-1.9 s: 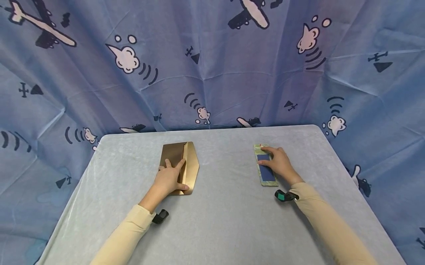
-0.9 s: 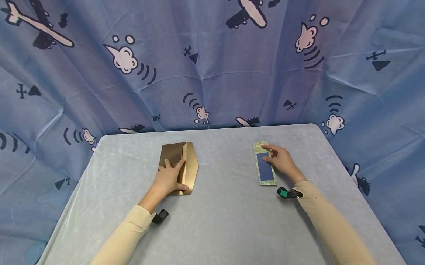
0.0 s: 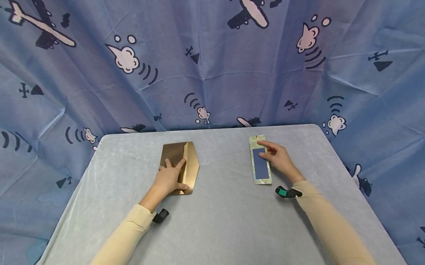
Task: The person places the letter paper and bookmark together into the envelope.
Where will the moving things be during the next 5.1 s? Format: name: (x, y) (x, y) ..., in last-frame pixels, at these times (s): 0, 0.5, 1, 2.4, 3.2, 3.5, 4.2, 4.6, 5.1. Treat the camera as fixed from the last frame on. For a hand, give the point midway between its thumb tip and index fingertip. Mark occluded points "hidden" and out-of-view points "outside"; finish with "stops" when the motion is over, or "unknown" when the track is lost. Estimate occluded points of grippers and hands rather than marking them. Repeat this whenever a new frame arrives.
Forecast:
green letter paper with blue bookmark: (260, 160) (251, 161) (241, 163) (226, 161) (212, 164) (207, 165) (199, 166) (194, 166) (192, 165)
right hand: (265, 148) (257, 148) (247, 150) (231, 149) (217, 153) (212, 155) (204, 155) (201, 155) (198, 155)

